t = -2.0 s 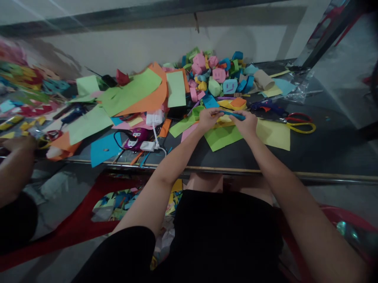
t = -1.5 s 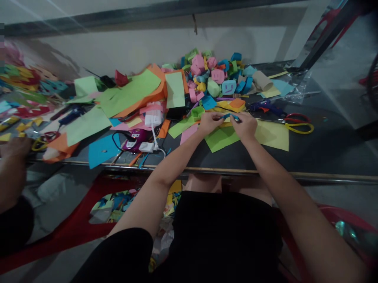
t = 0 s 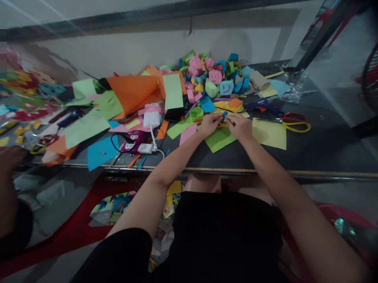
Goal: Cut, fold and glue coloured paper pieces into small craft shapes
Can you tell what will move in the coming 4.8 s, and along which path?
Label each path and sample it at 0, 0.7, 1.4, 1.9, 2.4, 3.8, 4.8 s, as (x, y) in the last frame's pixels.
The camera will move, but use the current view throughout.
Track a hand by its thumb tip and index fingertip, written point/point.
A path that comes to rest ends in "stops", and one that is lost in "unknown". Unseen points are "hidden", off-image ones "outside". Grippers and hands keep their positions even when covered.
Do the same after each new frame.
left hand: (223, 117)/(227, 115) (224, 116)/(226, 115) (225, 115)/(223, 120) (229, 119)/(228, 119) (225, 118)/(227, 121) (219, 123)/(223, 123) (227, 120)/(227, 111)

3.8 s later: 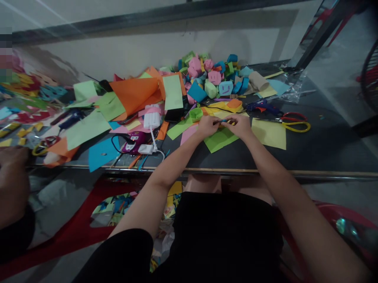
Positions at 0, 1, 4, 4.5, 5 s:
left hand: (219, 123)/(223, 124) (226, 121)/(226, 111) (172, 104)/(168, 107) (180, 121)/(171, 121) (172, 100)/(172, 106)

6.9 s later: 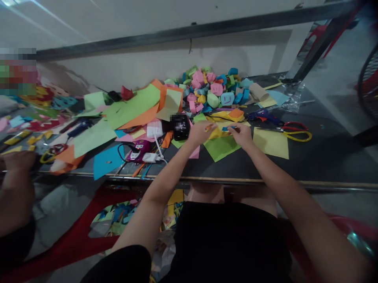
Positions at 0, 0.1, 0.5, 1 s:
left hand: (214, 126)/(213, 129) (192, 125)/(196, 123) (175, 135)/(181, 131) (177, 124)/(182, 119)

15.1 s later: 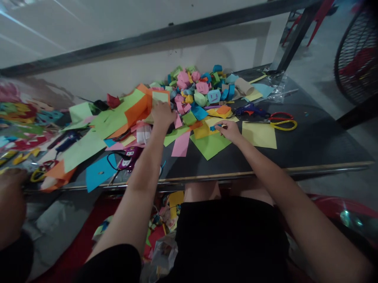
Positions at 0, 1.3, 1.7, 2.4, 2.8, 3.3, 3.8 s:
small blue paper strip: (213, 128) (215, 125) (216, 124) (215, 125) (215, 120) (207, 121) (202, 121)
right hand: (212, 125)/(214, 127) (214, 123)/(215, 125) (216, 121)/(215, 123) (214, 124)/(216, 124) (217, 119)/(216, 116) (237, 107)/(241, 97) (247, 114)/(255, 110)

